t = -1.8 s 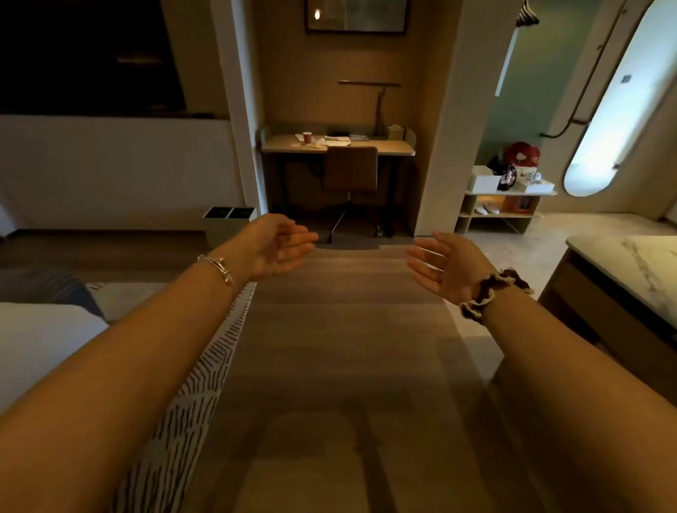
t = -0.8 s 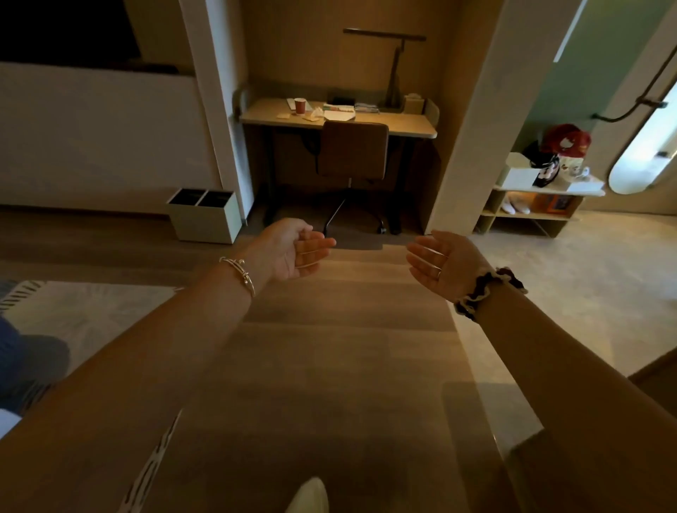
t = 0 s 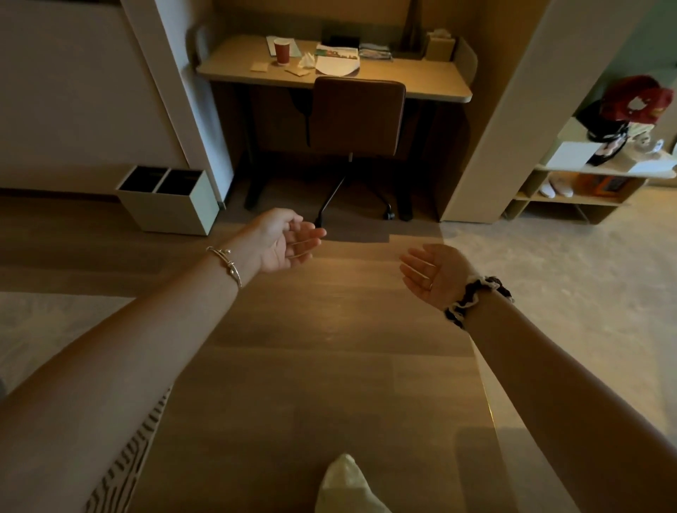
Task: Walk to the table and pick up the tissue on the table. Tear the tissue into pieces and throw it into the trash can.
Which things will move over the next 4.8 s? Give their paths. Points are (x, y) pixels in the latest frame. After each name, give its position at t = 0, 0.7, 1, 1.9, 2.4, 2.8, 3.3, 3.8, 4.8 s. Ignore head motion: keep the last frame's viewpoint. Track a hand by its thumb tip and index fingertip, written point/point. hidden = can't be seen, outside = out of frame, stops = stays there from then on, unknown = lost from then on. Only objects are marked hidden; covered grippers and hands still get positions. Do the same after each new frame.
crumpled white tissue: (307, 61) (307, 61) (307, 61) (307, 61) (307, 61) (307, 61) (311, 62) (317, 46) (328, 44)
left hand: (303, 222)/(316, 226) (319, 89)/(328, 94) (348, 50)/(354, 56) (347, 11)/(351, 14) (323, 18)/(325, 20) (308, 43)/(307, 45) (309, 62)/(308, 62) (314, 48)/(316, 42) (323, 49)/(324, 42)
right hand: (417, 247)/(404, 251) (390, 114)/(382, 117) (397, 75)/(390, 77) (390, 26)/(386, 26) (363, 24)/(361, 24) (335, 41)/(334, 40) (313, 61)/(311, 59) (316, 48)/(315, 46) (330, 44)/(330, 42)

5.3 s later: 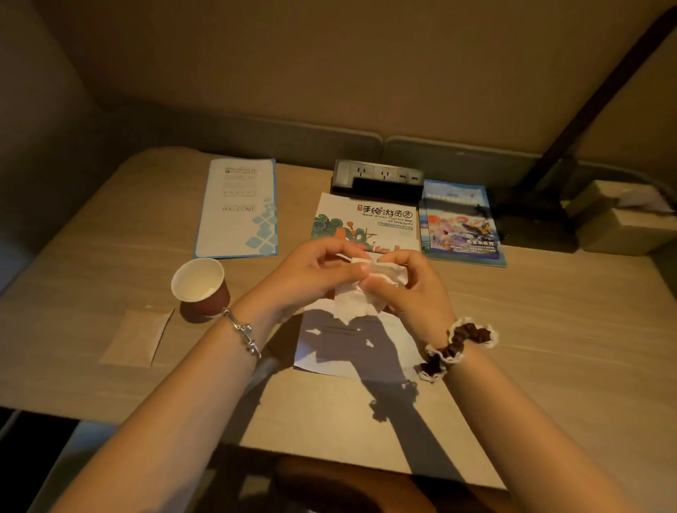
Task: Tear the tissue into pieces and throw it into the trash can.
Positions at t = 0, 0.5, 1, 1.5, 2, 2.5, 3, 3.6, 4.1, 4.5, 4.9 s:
crumpled white tissue: (365, 286) (366, 390) outside outside outside outside outside (48, 451) (58, 460) stops
left hand: (366, 268)/(370, 262) (369, 416)/(371, 399) outside outside outside outside outside outside outside outside outside
right hand: (361, 280)/(376, 264) (378, 412)/(371, 393) outside outside outside outside outside outside outside outside outside

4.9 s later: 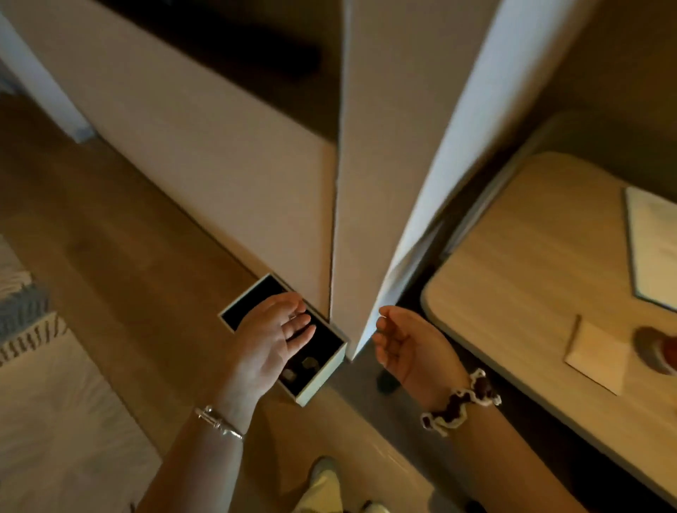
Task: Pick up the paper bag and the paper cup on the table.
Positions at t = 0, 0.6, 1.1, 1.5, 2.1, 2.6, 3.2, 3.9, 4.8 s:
small brown paper bag: (598, 355) (598, 355) (598, 355) (598, 355) (603, 354) (615, 358) outside outside outside
red paper cup: (667, 353) (667, 353) (667, 353) (667, 353) (667, 353) (667, 353) (667, 353) (667, 353) outside
left hand: (296, 304)/(298, 303) outside outside outside (620, 363)/(599, 325) (627, 363)/(615, 348) outside outside outside
right hand: (388, 311)/(376, 311) outside outside outside outside outside outside outside outside

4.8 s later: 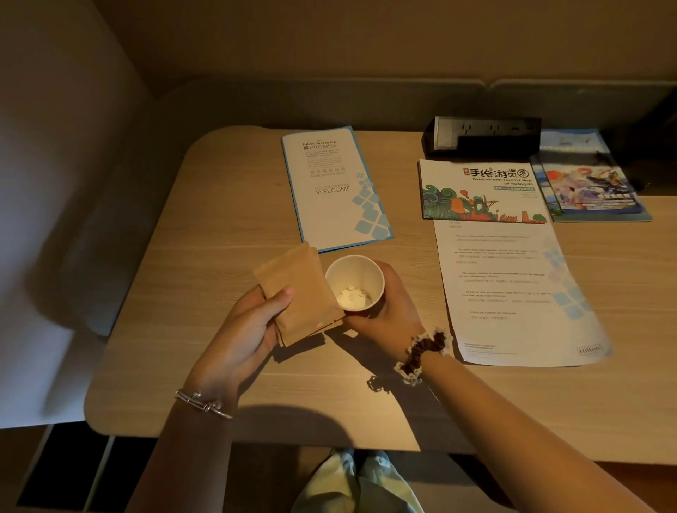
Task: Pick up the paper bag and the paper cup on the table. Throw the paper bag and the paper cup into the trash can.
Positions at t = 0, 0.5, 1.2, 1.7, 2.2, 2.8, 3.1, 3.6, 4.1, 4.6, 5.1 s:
small brown paper bag: (298, 297) (281, 337) outside outside outside outside outside outside outside outside (88, 512)
small brown paper bag: (299, 292) (282, 337) outside outside outside outside outside outside outside outside (89, 512)
red paper cup: (354, 286) (392, 359) outside outside outside outside outside (105, 473) (114, 464) (100, 474) (100, 474)
left hand: (289, 290)/(296, 275) (275, 336)/(282, 312) outside outside outside outside outside outside outside outside outside/(74, 511)
right hand: (335, 316)/(357, 263) (364, 392)/(394, 324) outside outside outside outside (57, 512)/(42, 474) (147, 471)/(130, 445) (159, 458)/(143, 433) (157, 456)/(143, 427) (106, 480)/(106, 484)

